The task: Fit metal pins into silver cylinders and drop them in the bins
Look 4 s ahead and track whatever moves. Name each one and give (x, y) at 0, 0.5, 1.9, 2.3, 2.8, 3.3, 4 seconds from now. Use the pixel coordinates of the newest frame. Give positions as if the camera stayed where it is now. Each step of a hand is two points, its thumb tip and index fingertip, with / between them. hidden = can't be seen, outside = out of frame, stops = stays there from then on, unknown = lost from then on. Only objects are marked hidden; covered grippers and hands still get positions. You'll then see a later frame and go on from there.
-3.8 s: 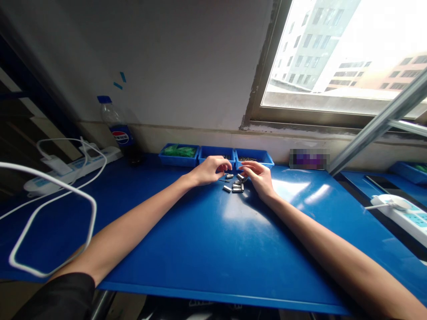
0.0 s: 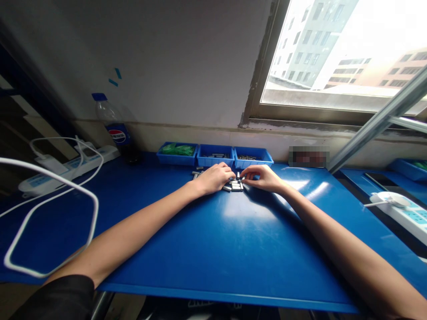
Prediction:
left hand: (229, 179)/(234, 181) (228, 172)/(234, 170) (190, 188)/(204, 174) (205, 183)/(213, 179) (197, 182)/(207, 174) (199, 179)/(210, 173) (222, 170)/(225, 164)
right hand: (243, 181)/(240, 179) (241, 173)/(237, 169) (225, 191)/(228, 166) (219, 190)/(217, 180) (222, 186)/(230, 177) (221, 175)/(221, 169) (223, 170)/(223, 166)

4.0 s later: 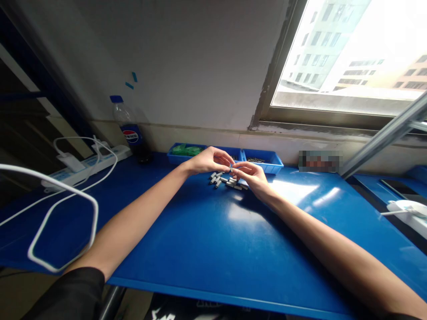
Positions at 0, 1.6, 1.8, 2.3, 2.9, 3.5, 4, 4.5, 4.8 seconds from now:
left hand: (233, 172)/(235, 165) (220, 176)/(228, 175) (230, 171)/(235, 165) (234, 176)/(228, 173) (242, 189)/(245, 195) (238, 185)/(242, 189) (235, 190)/(241, 194) (239, 174)/(247, 169) (237, 174)/(236, 161)
right hand: (234, 171)/(233, 168) (237, 171)/(235, 170) (237, 169)/(235, 167) (238, 170)/(236, 164) (252, 163)/(246, 162) (250, 163)/(245, 162) (251, 163)/(245, 162) (249, 163)/(245, 162) (237, 170)/(234, 169)

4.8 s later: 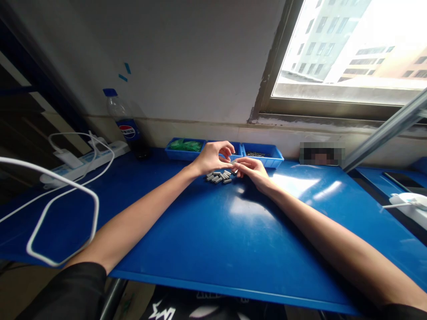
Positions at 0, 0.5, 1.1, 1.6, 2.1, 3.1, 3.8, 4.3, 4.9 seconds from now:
left hand: (236, 168)/(235, 155) (234, 171)/(230, 166) (227, 181)/(231, 184) (232, 165)/(237, 161) (236, 171)/(236, 161) (222, 179)/(226, 180) (233, 163)/(231, 160) (236, 167)/(234, 163) (209, 169)/(213, 167)
right hand: (236, 165)/(233, 164) (239, 163)/(238, 159) (242, 161)/(239, 158) (243, 161)/(239, 158) (238, 165)/(234, 163) (239, 163)/(236, 157) (238, 163)/(235, 160) (238, 166)/(234, 162) (241, 162)/(239, 152)

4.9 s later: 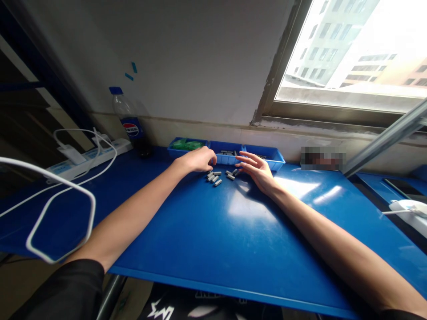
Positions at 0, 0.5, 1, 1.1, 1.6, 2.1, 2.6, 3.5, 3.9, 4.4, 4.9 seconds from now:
left hand: (210, 169)/(214, 167) (217, 167)/(223, 167) (234, 169)/(232, 164) (235, 170)/(232, 165) (233, 178)/(235, 175) (224, 176)/(233, 176) (225, 165)/(229, 163) (230, 173)/(229, 168) (225, 172)/(232, 173) (232, 163)/(234, 159) (237, 169)/(237, 159)
right hand: (243, 164)/(241, 153) (241, 164)/(238, 159) (237, 169)/(234, 165) (238, 169)/(235, 165) (242, 165)/(240, 152) (244, 163)/(241, 156) (244, 162)/(242, 158) (241, 165)/(239, 158) (242, 164)/(240, 154) (242, 163)/(239, 158) (238, 166)/(236, 163)

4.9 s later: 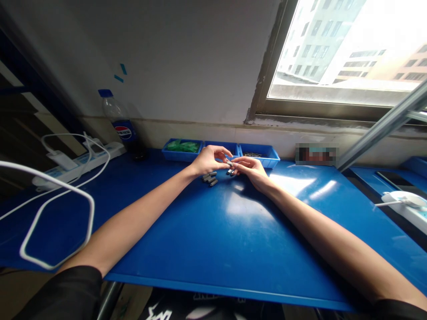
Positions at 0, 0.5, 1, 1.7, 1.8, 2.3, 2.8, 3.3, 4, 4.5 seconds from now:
small silver cylinder: hidden hidden hidden hidden hidden (223, 174) (223, 174) (224, 172) (230, 160) (233, 167)
thin metal pin: hidden hidden (241, 167) (240, 167) (239, 167) (233, 164) hidden hidden hidden hidden
left hand: (233, 168)/(232, 159) (230, 169)/(229, 167) (233, 173)/(240, 171) (228, 176)/(229, 174) (229, 173)/(230, 172) (233, 163)/(230, 161) (231, 170)/(227, 169) (222, 174)/(229, 174) (234, 163)/(228, 160) (236, 171)/(229, 166)
right hand: (234, 165)/(231, 163) (237, 161)/(236, 155) (249, 157)/(247, 157) (249, 159)/(245, 158) (248, 159)/(244, 159) (236, 164)/(236, 163) (237, 162)/(235, 155) (238, 161)/(235, 155) (236, 165)/(232, 160) (235, 167)/(232, 163)

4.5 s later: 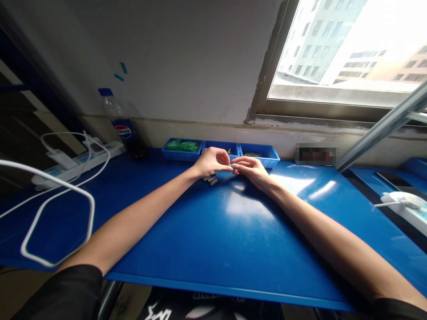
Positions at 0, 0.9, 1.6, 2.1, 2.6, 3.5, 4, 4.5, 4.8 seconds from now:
small silver cylinder: (213, 182) (220, 181) (222, 184) stops
left hand: (236, 170)/(229, 165) (217, 181)/(220, 174) (212, 179)/(219, 174) (214, 172)/(219, 174) (223, 162)/(225, 156) (218, 174)/(232, 174) (216, 175)/(221, 177) (221, 167)/(226, 163) (231, 168)/(229, 160)
right hand: (235, 166)/(232, 162) (236, 166)/(233, 155) (237, 165)/(233, 157) (237, 165)/(233, 158) (235, 164)/(232, 160) (237, 165)/(235, 150) (237, 163)/(234, 154) (237, 162)/(234, 156) (235, 166)/(230, 161)

